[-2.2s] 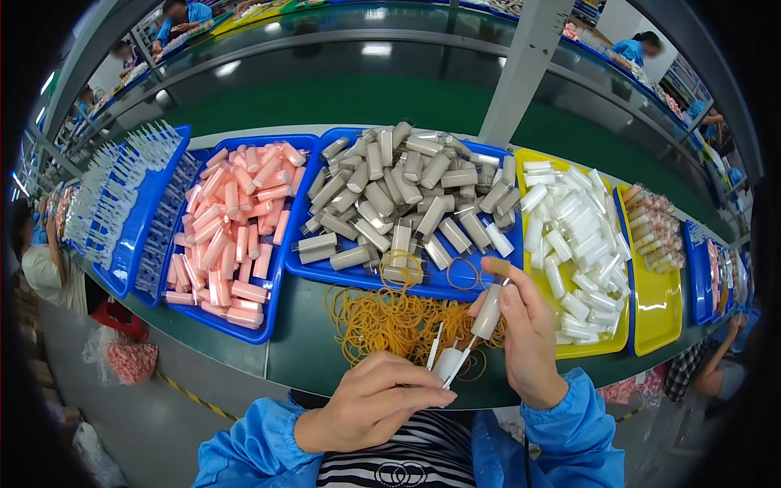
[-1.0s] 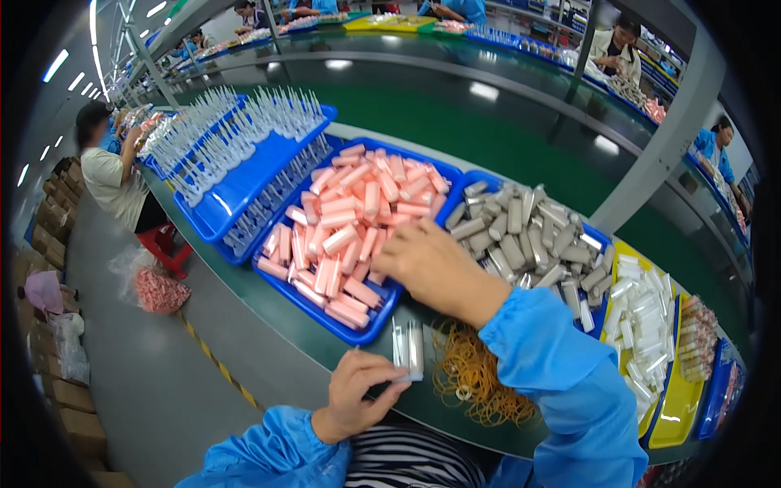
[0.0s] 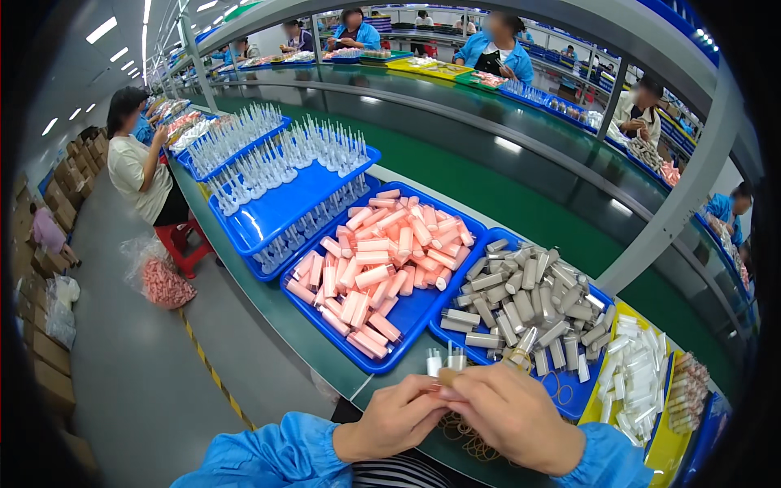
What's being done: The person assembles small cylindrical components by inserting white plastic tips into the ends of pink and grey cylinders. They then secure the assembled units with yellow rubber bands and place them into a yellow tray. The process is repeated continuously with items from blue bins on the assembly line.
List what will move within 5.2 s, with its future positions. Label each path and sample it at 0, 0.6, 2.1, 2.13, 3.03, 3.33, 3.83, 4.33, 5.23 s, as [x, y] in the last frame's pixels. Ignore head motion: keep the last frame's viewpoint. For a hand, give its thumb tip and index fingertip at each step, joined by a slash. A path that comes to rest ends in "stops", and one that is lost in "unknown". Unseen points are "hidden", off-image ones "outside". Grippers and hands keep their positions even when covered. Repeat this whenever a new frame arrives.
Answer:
three-prong applicator base with white tube: [434, 366] [495, 431] [472, 467] [472, 466] [463, 404] [527, 389] [527, 419] [540, 465] [509, 396]
grey cylindrical tube: [456, 360] [512, 434] hidden hidden [460, 410] [519, 398] hidden hidden hidden
pink cylindrical tube: [449, 393] [545, 395] [484, 469] [484, 468] [476, 395] [539, 378] hidden hidden hidden
yellow rubber band: hidden hidden hidden hidden [556, 384] [559, 386] hidden hidden [511, 384]
left hand: [442, 408]/[450, 393] [469, 458]/[507, 461] [495, 463]/[503, 467] [493, 462]/[502, 466] [492, 419]/[485, 399] [543, 405]/[537, 386] [530, 432]/[530, 410] [545, 463]/[572, 422] [536, 415]/[543, 389]
right hand: [453, 406]/[452, 389] [558, 383]/[554, 366] [466, 482]/[494, 435] [465, 481]/[493, 433] [573, 387]/[579, 385] [569, 407]/[572, 403] [520, 444]/[547, 394] [604, 377]/[620, 335] [536, 459]/[566, 393]

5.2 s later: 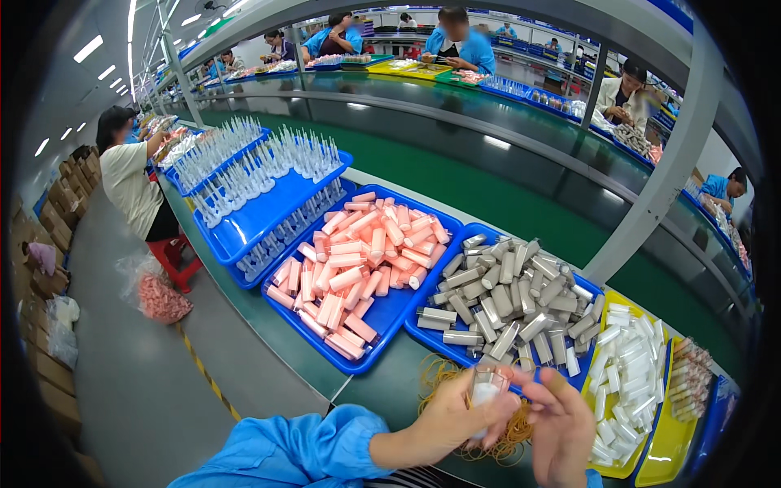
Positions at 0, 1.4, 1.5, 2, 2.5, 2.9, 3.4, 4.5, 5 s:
three-prong applicator base with white tube: [486, 395] [518, 420] [517, 420] [511, 419] [512, 416] [509, 415] [517, 421] [674, 406] [680, 409]
yellow rubber band: [487, 383] [514, 406] [513, 406] [506, 404] [505, 403] [506, 399] [519, 408] hidden hidden
left hand: [513, 414]/[523, 387] [494, 450]/[511, 377] [492, 450]/[507, 381] [490, 442]/[497, 385] [492, 442]/[495, 382] [494, 436]/[497, 384] [509, 450]/[520, 382] [491, 431]/[518, 403] [459, 411]/[476, 386]
right hand: [513, 461]/[545, 391] [497, 450]/[539, 383] [495, 454]/[533, 388] [506, 446]/[529, 386] [504, 435]/[522, 387] [511, 438]/[522, 388] [507, 446]/[538, 387] [662, 409]/[680, 403] [655, 424]/[664, 416]

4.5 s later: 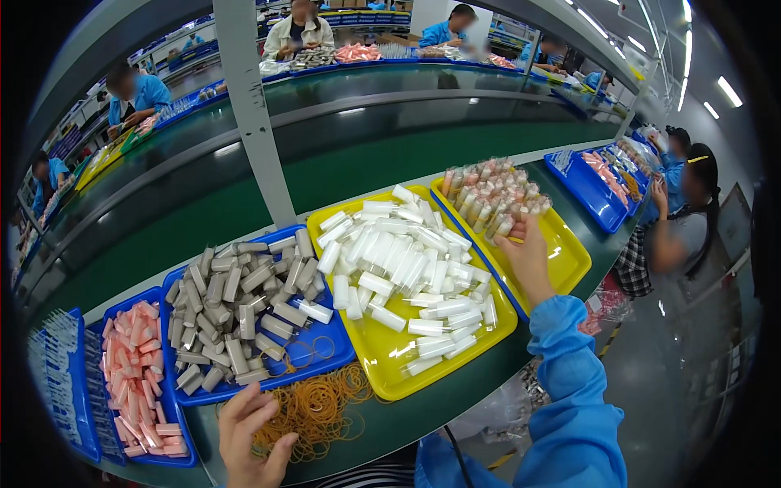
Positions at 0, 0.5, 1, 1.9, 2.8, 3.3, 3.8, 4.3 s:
white cylindrical tube: hidden hidden hidden hidden [280, 380] [294, 394] [289, 387] [286, 405]
left hand: [290, 434]/[271, 403] [262, 434]/[243, 410] [125, 431]/[112, 419] [82, 335]/[78, 326] [295, 478]/[281, 466] [296, 476]/[286, 457] [291, 474]/[273, 456] [291, 469]/[273, 453]
right hand: [495, 239]/[512, 217] [487, 268]/[492, 252] [407, 301]/[412, 265] [409, 297]/[414, 273] [268, 355]/[259, 350] [270, 361]/[265, 358] [268, 357]/[259, 355] [265, 387]/[258, 370]

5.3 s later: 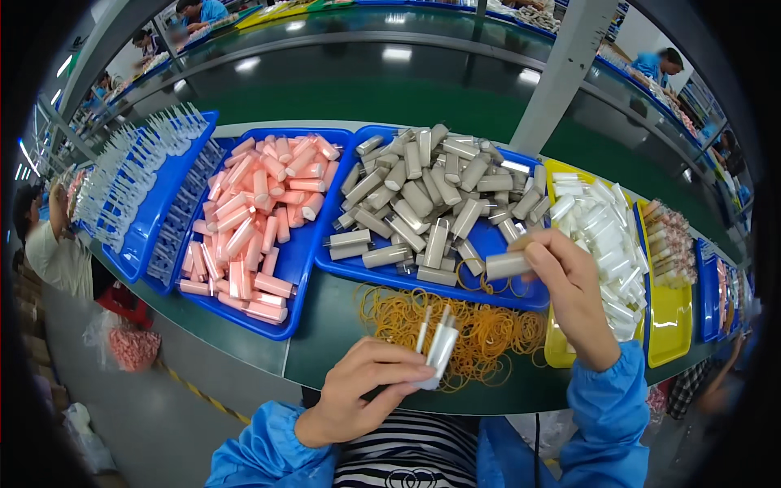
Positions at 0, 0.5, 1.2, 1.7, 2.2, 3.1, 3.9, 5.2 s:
three-prong applicator base: [426, 381] [450, 405] [422, 412] [359, 352] [383, 368] [432, 396] [433, 408] [394, 357]
white cylindrical tube: [442, 350] [474, 381] [431, 371] [336, 326] [364, 309] [431, 361] [422, 373] [398, 360]
grey cylindrical tube: [508, 265] [514, 323] [437, 402] [355, 319] [385, 304] hidden hidden [383, 343]
pink cylindrical tube: hidden hidden hidden hidden [399, 345] [461, 352] hidden [405, 339]
left hand: [415, 386]/[425, 372] [434, 407]/[456, 397] [411, 411]/[413, 401] [363, 360]/[353, 344] [383, 356]/[385, 342] [419, 416]/[460, 399] [451, 380]/[458, 369] [432, 368]/[415, 343]
right hand: [529, 248]/[520, 260] [518, 273]/[502, 310] [438, 361]/[437, 371] [318, 210]/[313, 188] [405, 363]/[393, 327] [443, 328]/[455, 312] [432, 413]/[432, 355] [503, 252]/[508, 246]

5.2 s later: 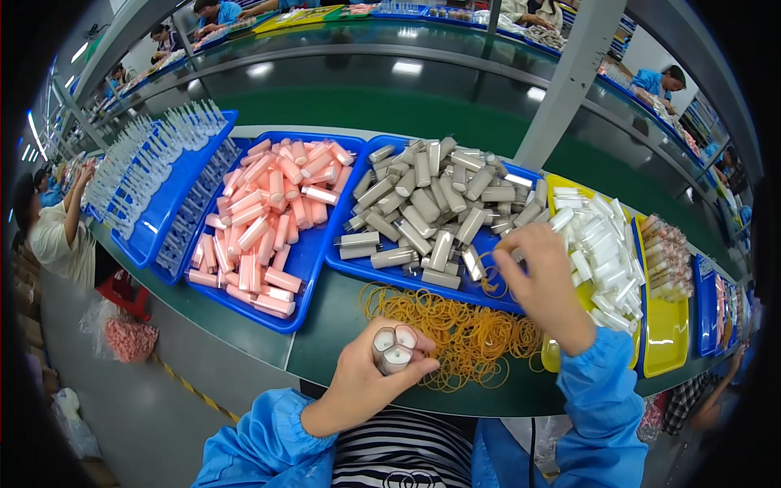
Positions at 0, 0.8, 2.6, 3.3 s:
three-prong applicator base: [394, 354] [430, 332] [454, 380] [560, 375]
white cylindrical tube: [398, 356] [431, 330] [465, 355] [581, 360]
grey cylindrical tube: [384, 340] [420, 316] [448, 349] [575, 357]
pink cylindrical tube: [405, 337] [443, 308] hidden hidden
yellow rubber band: [493, 281] hidden [464, 350] [581, 357]
left hand: [431, 366]/[415, 341] [468, 342]/[455, 326] [458, 337]/[486, 331] [539, 404]/[534, 324]
right hand: [500, 259]/[505, 253] [513, 312]/[511, 271] [459, 386]/[486, 317] [591, 365]/[611, 322]

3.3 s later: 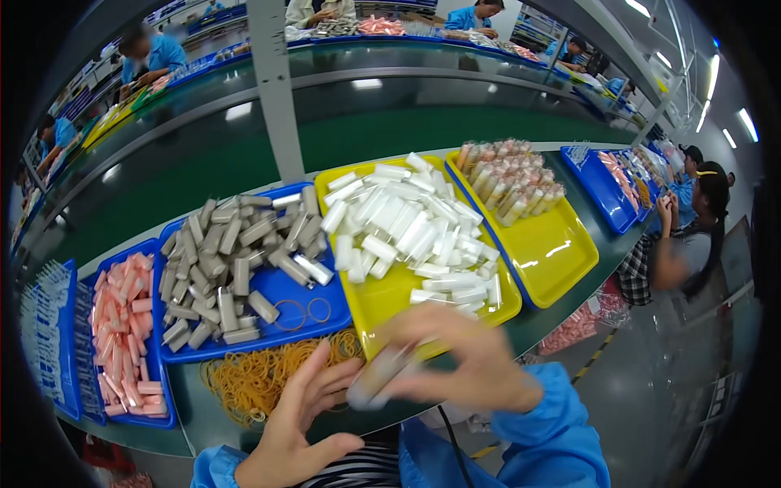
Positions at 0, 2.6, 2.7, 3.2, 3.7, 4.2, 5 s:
three-prong applicator base: hidden hidden hidden hidden hidden [236, 416] [285, 428]
white cylindrical tube: hidden hidden hidden [358, 287] [341, 309] [272, 343] [293, 381]
right hand: [411, 365]/[409, 311] [306, 314]/[310, 265] [314, 308]/[322, 256] [351, 290]/[352, 250] [339, 312]/[332, 270] [263, 326]/[260, 305] [289, 373]/[288, 340]

